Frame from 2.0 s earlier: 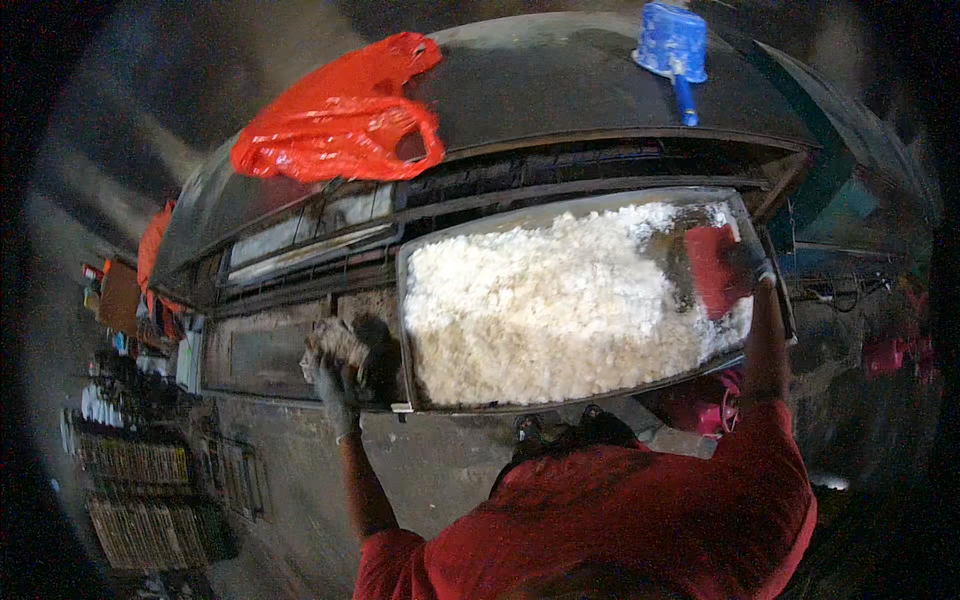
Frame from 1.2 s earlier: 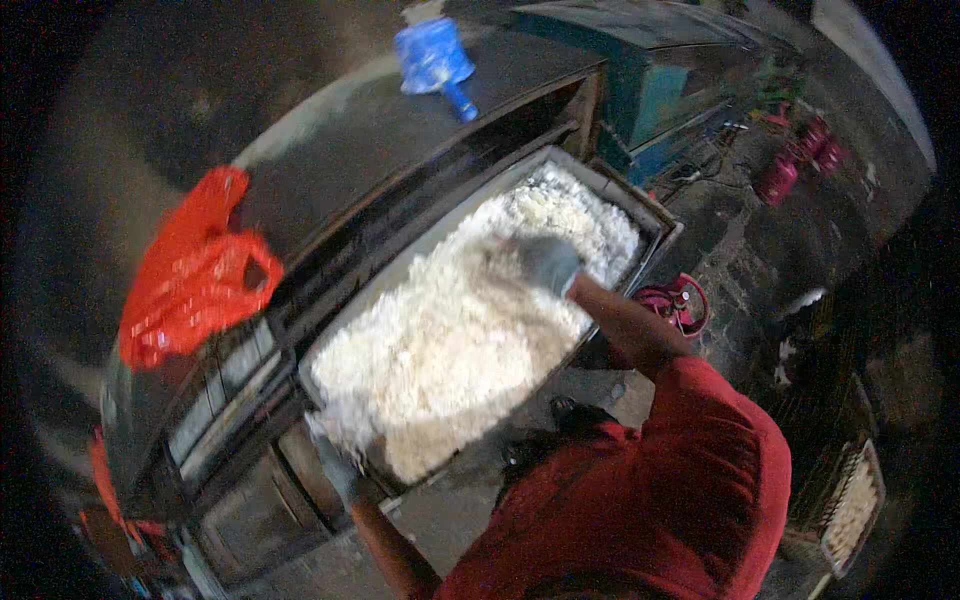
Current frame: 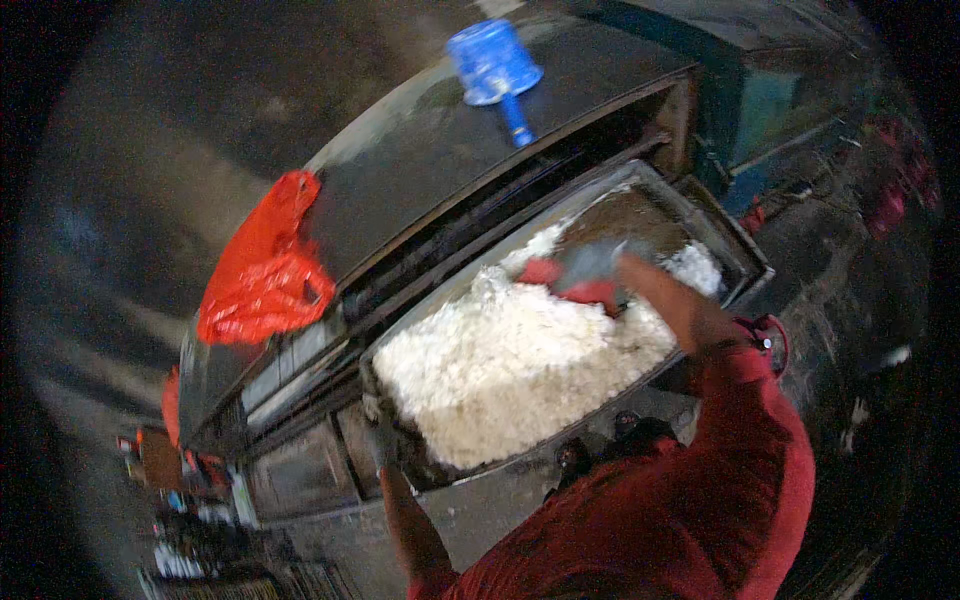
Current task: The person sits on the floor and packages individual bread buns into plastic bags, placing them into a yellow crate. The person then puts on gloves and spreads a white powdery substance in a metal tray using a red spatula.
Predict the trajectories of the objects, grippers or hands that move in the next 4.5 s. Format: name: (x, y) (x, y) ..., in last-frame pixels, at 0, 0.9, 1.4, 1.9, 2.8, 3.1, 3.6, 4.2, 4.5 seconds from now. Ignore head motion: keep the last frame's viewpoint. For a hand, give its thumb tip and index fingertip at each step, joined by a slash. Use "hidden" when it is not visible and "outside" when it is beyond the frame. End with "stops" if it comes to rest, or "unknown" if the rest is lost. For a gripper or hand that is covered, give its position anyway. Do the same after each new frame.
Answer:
red plastic spatula: (570, 282) (491, 271) (536, 292) (566, 277) (683, 229) (682, 232) (627, 271) (671, 238) (672, 232)
crumpled grey rag: (377, 409) (387, 403) (380, 403) (382, 376) (375, 381) (376, 377) (361, 389) (367, 380) (369, 376)
left hand: (386, 411)/(370, 401) (385, 397)/(379, 402) (374, 390)/(373, 393) (372, 362)/(369, 357) (372, 359)/(363, 348) (363, 355)/(363, 348) (349, 370)/(358, 365) (369, 362)/(363, 357) (365, 361)/(367, 359)
right hand: (563, 254)/(563, 244) (505, 283)/(508, 264) (538, 303)/(539, 296) (566, 289)/(553, 282) (666, 236)/(659, 220) (671, 245)/(676, 242) (637, 263)/(639, 253) (664, 272)/(675, 271) (678, 247)/(680, 230)

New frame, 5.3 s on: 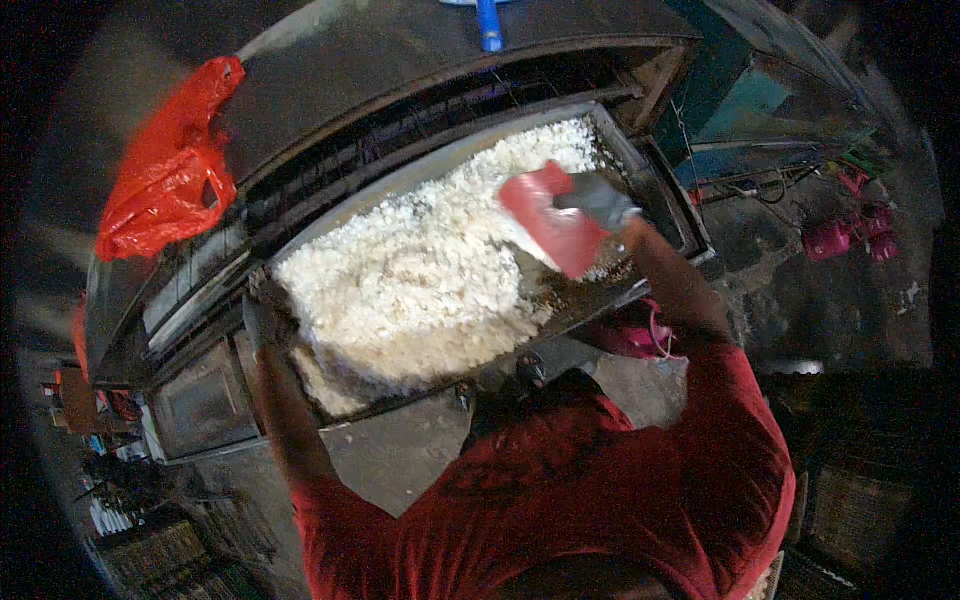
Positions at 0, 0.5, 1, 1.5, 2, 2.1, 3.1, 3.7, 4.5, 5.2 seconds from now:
red plastic spatula: (550, 219) (552, 235) (523, 217) (457, 287) (462, 185) (422, 227) (443, 230) (417, 297) (382, 246) (395, 245)
crumpled grey rag: (269, 294) (290, 288) (310, 283) (295, 293) (300, 276) (292, 288) (285, 287) (249, 321) (292, 296) (269, 309)
left hand: (264, 277)/(269, 280) (280, 276)/(277, 275) (300, 277)/(284, 266) (296, 272)/(296, 261) (285, 270)/(269, 265) (283, 274)/(268, 272) (291, 276)/(283, 269) (227, 319)/(237, 308) (279, 300)/(290, 282) (252, 303)/(268, 284)
right hand: (566, 206)/(562, 194) (524, 215)/(528, 216) (507, 233)/(516, 216) (458, 289)/(474, 255) (459, 195)/(483, 197) (445, 220)/(460, 219) (447, 260)/(461, 250) (418, 300)/(434, 288) (396, 245)/(409, 231) (400, 261)/(408, 250)

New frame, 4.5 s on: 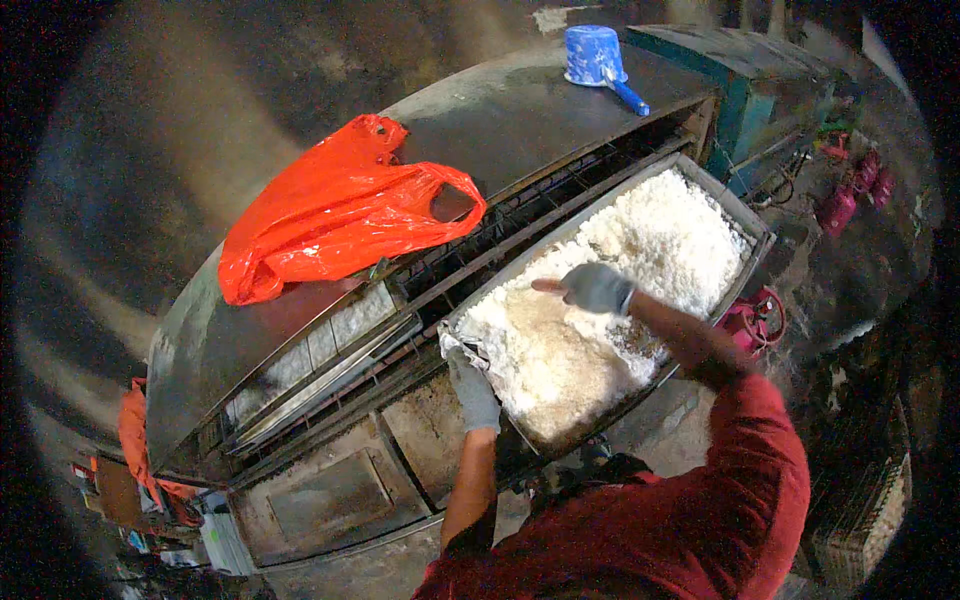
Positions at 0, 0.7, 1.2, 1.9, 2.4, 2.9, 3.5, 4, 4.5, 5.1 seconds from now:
red plastic spatula: (552, 286) (573, 279) (571, 347) (594, 258) (538, 309) (548, 270) (558, 300) (535, 380) (577, 291) (511, 311)
crumpled grey rag: (466, 346) (437, 364) (459, 358) (475, 326) (458, 334) (472, 307) (455, 314) (478, 316) (474, 322) (470, 323)
left hand: (455, 349)/(458, 335) (420, 358)/(429, 339) (458, 357)/(466, 345) (470, 336)/(468, 331) (459, 337)/(459, 332) (476, 326)/(464, 314) (460, 320)/(458, 309) (465, 318)/(468, 311) (463, 332)/(474, 317) (470, 335)/(467, 321)
right hand: (571, 281)/(573, 270) (583, 290)/(583, 282) (586, 337)/(589, 330) (568, 265)/(586, 250) (541, 306)/(533, 286) (532, 304)/(544, 301) (561, 307)/(574, 301) (550, 367)/(553, 349) (547, 302)/(553, 295) (512, 318)/(517, 321)

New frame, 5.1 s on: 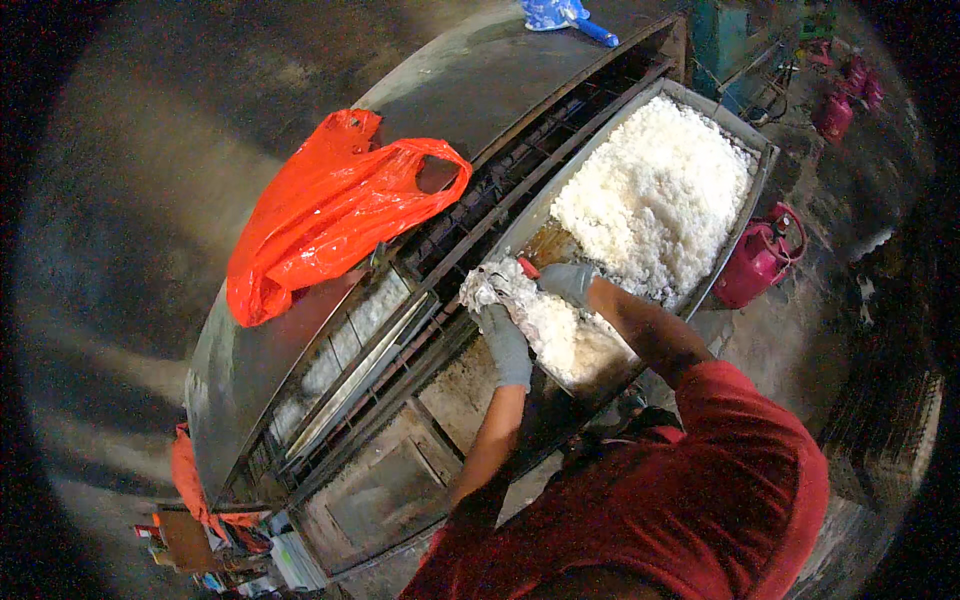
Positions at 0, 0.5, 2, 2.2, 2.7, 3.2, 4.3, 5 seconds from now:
red plastic spatula: (533, 270) (624, 178) (560, 253) (553, 266) (655, 236) (626, 299) (607, 350) (640, 292)
crumpled grey rag: (494, 289) (478, 297) (486, 283) (474, 290) (492, 280) (534, 324) (486, 289) (482, 289)
left hand: (495, 301)/(491, 288) (473, 275)/(477, 266) (481, 294)/(481, 283) (468, 288)/(472, 280) (489, 282)/(486, 266) (544, 345)/(533, 323) (482, 286)/(474, 275) (508, 306)/(491, 292)
right hand: (535, 277)/(541, 279) (638, 184)/(639, 188) (545, 257)/(553, 251) (563, 283)/(559, 277) (650, 233)/(645, 221) (616, 283)/(609, 272) (623, 362)/(614, 358) (643, 261)/(639, 249)

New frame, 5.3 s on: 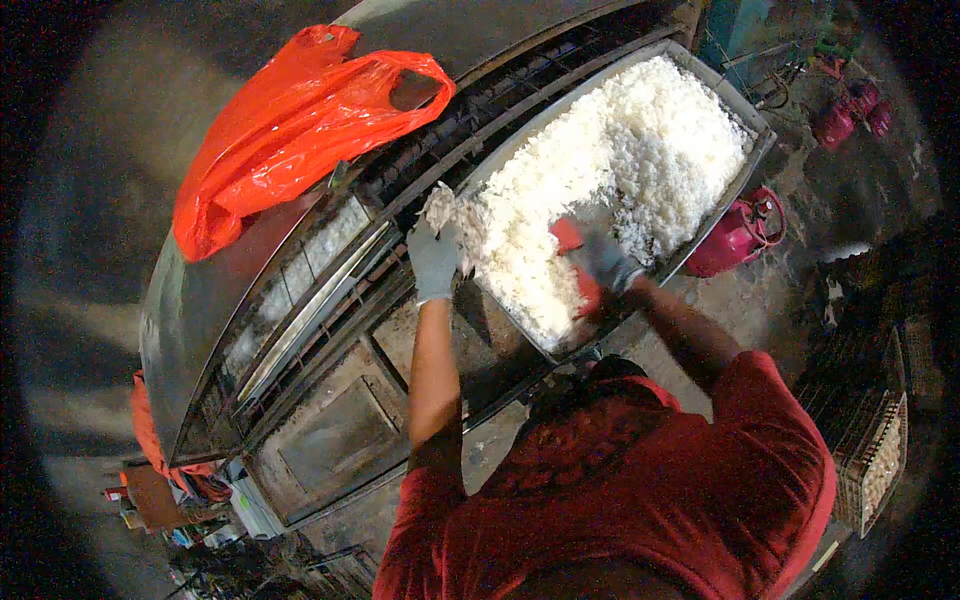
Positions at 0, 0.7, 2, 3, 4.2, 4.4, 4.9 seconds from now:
red plastic spatula: (578, 264) (571, 280) (655, 194) (564, 314) (624, 233) (672, 168) (632, 190)
crumpled grey rag: (453, 220) (474, 248) (460, 240) (467, 214) (466, 264) (453, 261) (492, 289)
left hand: (458, 213)/(432, 208) (465, 232)/(447, 235) (457, 234)/(428, 231) (448, 210)/(427, 203) (459, 269)/(455, 257) (439, 251)/(439, 238) (491, 272)/(484, 254)
right hand: (575, 243)/(573, 221) (571, 264)/(568, 257) (660, 157)/(665, 162) (571, 279)/(572, 277) (602, 236)/(594, 213) (661, 171)/(659, 157) (640, 182)/(632, 163)

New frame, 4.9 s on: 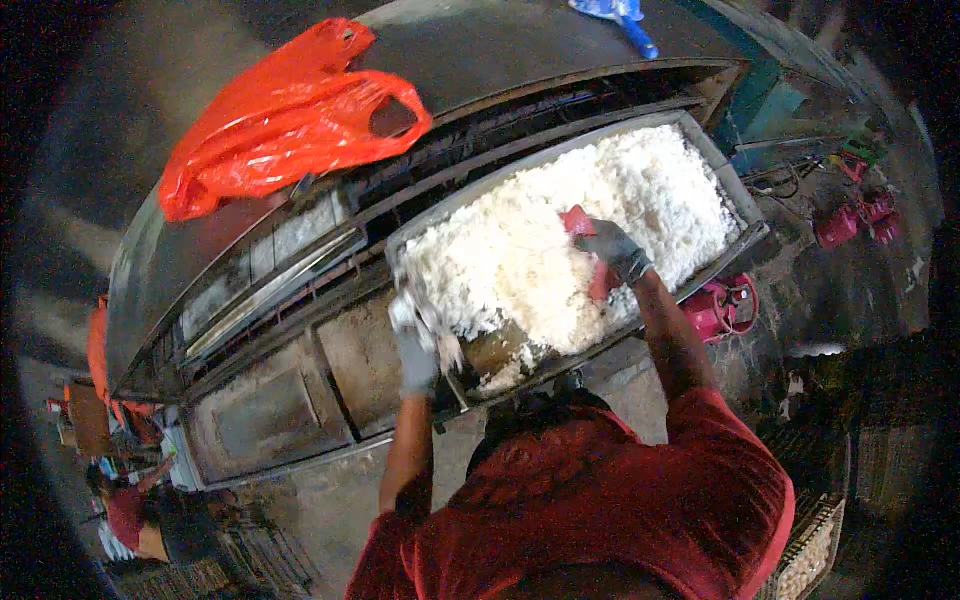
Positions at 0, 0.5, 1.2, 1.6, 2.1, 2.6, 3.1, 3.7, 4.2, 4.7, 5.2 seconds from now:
red plastic spatula: (590, 250) (534, 238) (495, 297) (692, 192) (663, 201) (625, 227) (637, 166) (559, 200) (639, 141) (618, 193) (580, 150)
crumpled grey rag: (426, 324) (404, 258) (456, 380) (444, 363) (449, 352) (355, 359) (388, 299) (366, 268) (378, 262) (372, 272) (383, 255)
left hand: (428, 308)/(426, 288) (383, 239)/(396, 220) (437, 358)/(436, 334) (387, 337)/(377, 323) (466, 388)/(421, 362) (367, 376)/(363, 369) (389, 291)/(364, 284) (384, 265)/(369, 255) (383, 258)/(366, 252) (382, 255)/(374, 262) (392, 255)/(375, 265)
right hand: (599, 244)/(597, 224) (520, 247)/(515, 227) (488, 275)/(496, 266) (696, 163)/(680, 164) (666, 192)/(667, 183) (616, 193)/(609, 180) (605, 170)/(612, 162) (574, 198)/(568, 183) (634, 157)/(634, 148) (619, 181)/(614, 166) (590, 168)/(586, 157)

